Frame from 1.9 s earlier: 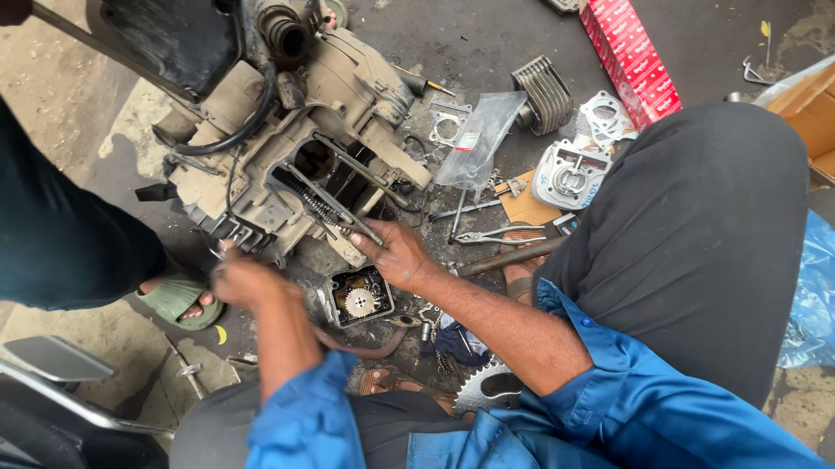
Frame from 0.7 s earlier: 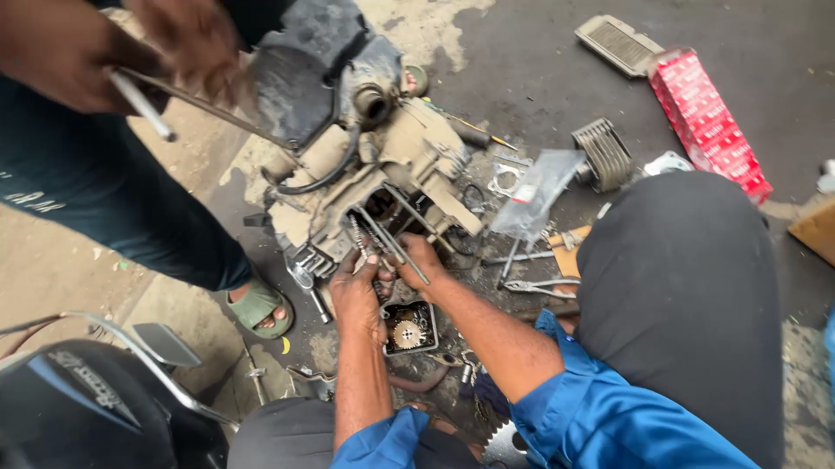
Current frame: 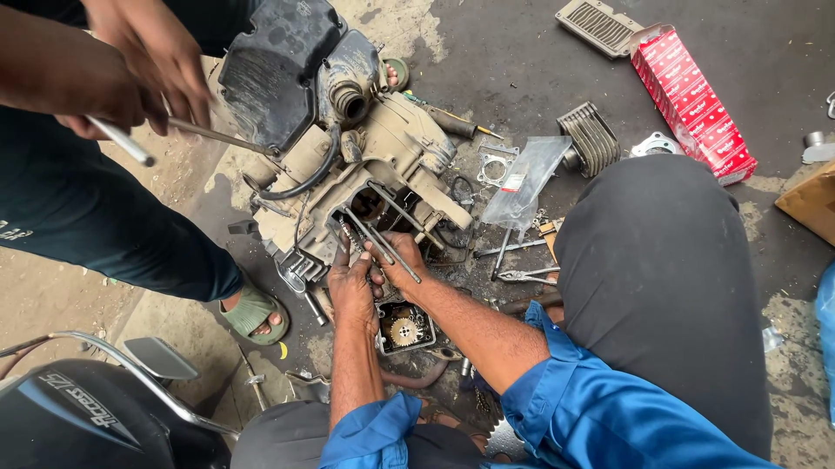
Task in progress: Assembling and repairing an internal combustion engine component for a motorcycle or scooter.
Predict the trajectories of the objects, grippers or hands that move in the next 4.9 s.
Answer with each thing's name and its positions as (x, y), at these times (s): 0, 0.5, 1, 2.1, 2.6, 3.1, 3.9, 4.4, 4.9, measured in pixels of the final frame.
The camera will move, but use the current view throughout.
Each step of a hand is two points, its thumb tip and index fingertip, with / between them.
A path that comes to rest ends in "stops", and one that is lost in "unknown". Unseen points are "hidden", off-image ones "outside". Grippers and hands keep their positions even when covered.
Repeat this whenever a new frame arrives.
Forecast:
metal timing chain: (354, 242) (362, 237) (367, 241) (358, 233) (355, 241) (343, 244) (342, 225) (374, 244) (370, 243)
long yellow-shaft screwdriver: (470, 124) (470, 124) (470, 124) (470, 124) (470, 124) (470, 124) (470, 124) (470, 124) (459, 110)
left hand: (366, 254)/(348, 234) (370, 261)/(350, 230) (377, 260)/(358, 229) (341, 241)/(340, 231) (385, 257)/(383, 262) (381, 264)/(380, 267) (396, 255)/(387, 253) (418, 285)/(405, 284) unknown
right hand: (363, 242)/(365, 252) (369, 242)/(370, 240) (378, 249)/(376, 242) (389, 259)/(382, 262) (392, 285)/(387, 277) (470, 320)/(463, 317) (409, 308)/(420, 306) (495, 191)/(503, 196) (497, 124)/(499, 123)

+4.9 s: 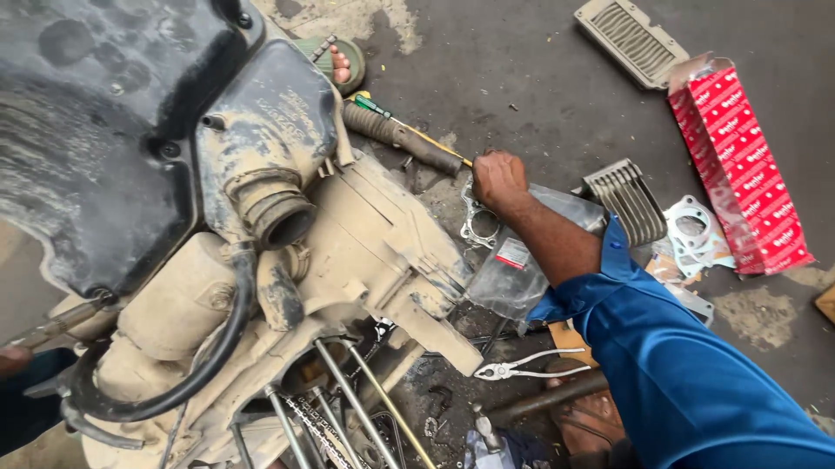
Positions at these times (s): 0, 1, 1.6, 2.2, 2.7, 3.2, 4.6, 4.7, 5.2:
metal timing chain: (310, 427) outside outside outside outside outside outside outside outside
long yellow-shaft screwdriver: (428, 138) outside outside outside outside outside (300, 458) (294, 455) (278, 428)
green screwdriver handle: (368, 106) outside outside outside outside hidden hidden hidden hidden
right hand: (484, 173)/(485, 169) outside outside outside outside outside outside outside outside

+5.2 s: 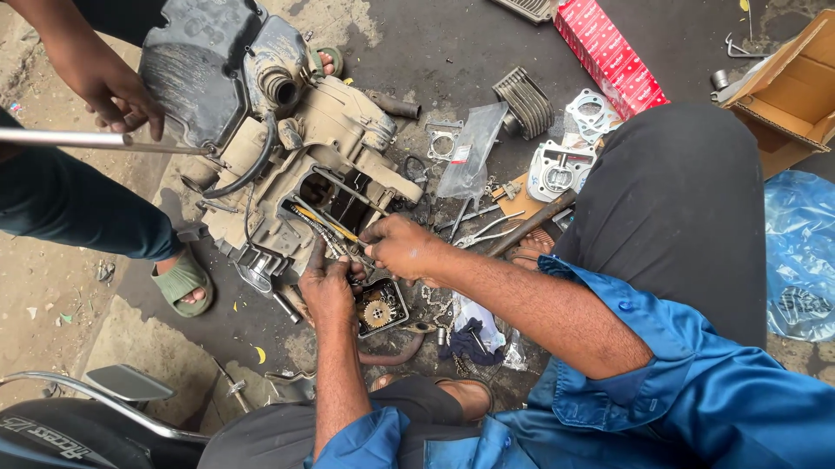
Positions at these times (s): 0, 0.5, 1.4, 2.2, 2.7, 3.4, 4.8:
left hand: (345, 260)/(322, 238) (337, 251)/(321, 235) (330, 251)/(307, 231) (336, 252)/(312, 230) (335, 255)/(312, 234) (337, 262)/(315, 231) (328, 263)/(304, 228)
right hand: (367, 252)/(361, 237) (353, 268)/(354, 253) (389, 275)/(386, 265) (379, 276)/(381, 265) (374, 272)/(371, 264) (353, 261)/(350, 262) (364, 274)/(366, 251)

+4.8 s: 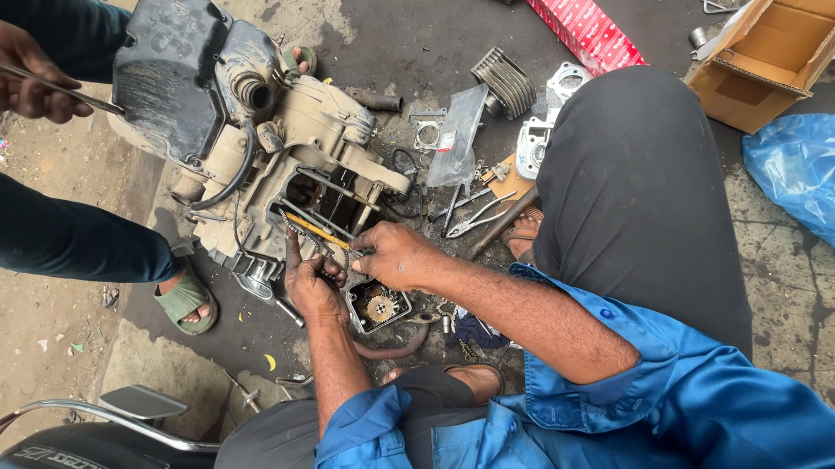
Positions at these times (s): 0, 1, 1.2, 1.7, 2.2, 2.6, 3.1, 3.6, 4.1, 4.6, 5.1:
metal timing chain: (316, 248) (312, 244) (310, 243) (309, 236) (308, 235) (310, 236) (319, 235) (314, 235) (307, 231) (290, 224) (298, 225)
long yellow-shaft screwdriver: (326, 236) (321, 237) (320, 237) (327, 237) (467, 299) (483, 269) (472, 270) stops
green screwdriver handle: hidden (362, 266) (364, 262) (376, 266) (435, 297) (474, 317) (516, 338) stops
left hand: (319, 261)/(293, 229) (317, 259)/(293, 232) (315, 256)/(290, 229) (319, 253)/(297, 230) (326, 256)/(306, 236) (324, 256)/(305, 237) (337, 251)/(313, 231) (358, 255)/(326, 244) (304, 258)/(297, 249) (298, 229)/(297, 235) (276, 258)/(267, 256)
right hand: (354, 268)/(354, 246) (356, 275)/(356, 253) (356, 273)/(354, 250) (368, 281)/(362, 254) (503, 339)/(500, 320) (506, 321)/(496, 297) (445, 410)/(431, 376) (368, 237)/(363, 237) (342, 246)/(333, 246) (330, 249)/(320, 243) (314, 241)/(310, 234)

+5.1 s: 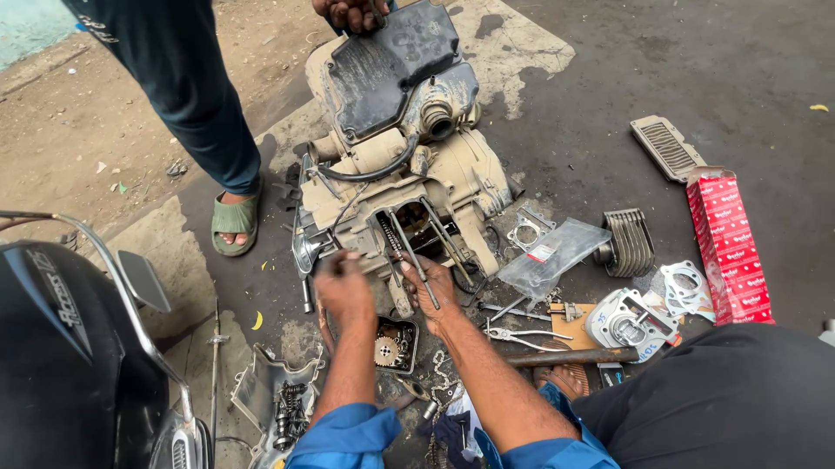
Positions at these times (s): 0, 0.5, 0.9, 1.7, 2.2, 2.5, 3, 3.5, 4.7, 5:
metal timing chain: (395, 244) (394, 246) (391, 246) (395, 245) (392, 253) (403, 258) (408, 263) (392, 273) (396, 253) (400, 255)
long yellow-shaft screwdriver: (497, 374) (497, 374) (497, 374) (497, 374) (497, 374) (497, 374) (497, 374) (487, 388) (524, 416) (525, 447)
green screwdriver handle: (495, 464) (495, 464) (495, 464) (495, 464) (495, 464) (495, 464) (495, 464) (495, 464) (442, 313) (423, 334)
left hand: (358, 257)/(350, 249) (302, 243)/(312, 239) (305, 242)/(314, 239) (296, 214)/(320, 243) (364, 262)/(365, 279) (408, 271)/(401, 274) (425, 292)/(421, 287) (392, 287)/(390, 291) (431, 287)/(419, 278) (410, 281)/(405, 286)
right hand: (400, 267)/(398, 256) (401, 260)/(394, 261) (396, 260)/(395, 258) (398, 265)/(399, 259) (399, 272)/(398, 272) (413, 305)/(414, 311) (429, 328)/(420, 311) (484, 315)/(481, 317) (480, 378)/(478, 365) (495, 437)/(472, 384)

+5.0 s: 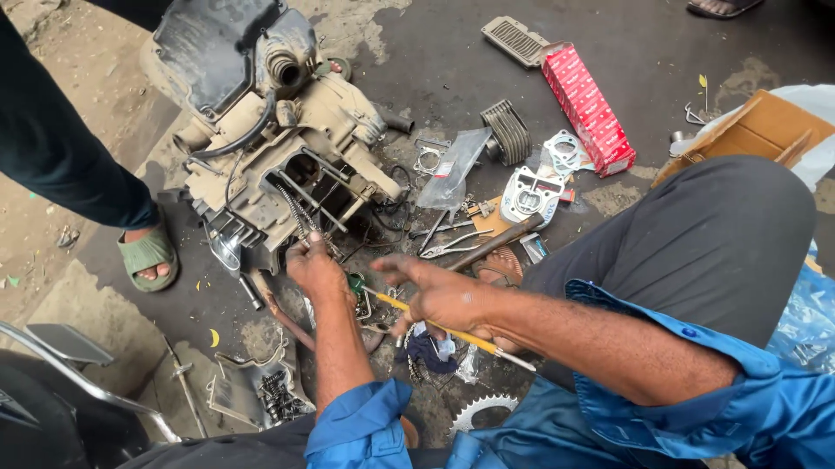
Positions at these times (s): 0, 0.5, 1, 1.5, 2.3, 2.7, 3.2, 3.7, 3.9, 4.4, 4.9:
metal timing chain: (299, 214) (306, 220) (291, 229) (315, 228) (302, 218) stops
long yellow-shaft screwdriver: (450, 328) (476, 312) (514, 287) (477, 279) (337, 220) (328, 214) (314, 214) stops
green screwdriver handle: (352, 283) (372, 279) (363, 295) hidden hidden hidden hidden hidden hidden hidden hidden
left hand: (317, 235)/(315, 241) (324, 238)/(334, 241) (307, 255)/(319, 258) (339, 246)/(339, 244) (308, 233)/(294, 220) (305, 233)/(293, 221) (308, 235)/(293, 222) (317, 238)/(300, 225) (316, 239)/(299, 226) (318, 242)/(303, 227) (311, 248)/(301, 227)
right hand: (410, 321)/(382, 288) (464, 318)/(430, 293) (545, 314)/(503, 273) (487, 298)/(457, 263) (349, 240)/(338, 225) (342, 230)/(330, 221) (325, 231)/(313, 230) (320, 230)/(311, 230) (320, 230)/(311, 226) (321, 226)/(311, 227) (325, 235)/(314, 232)

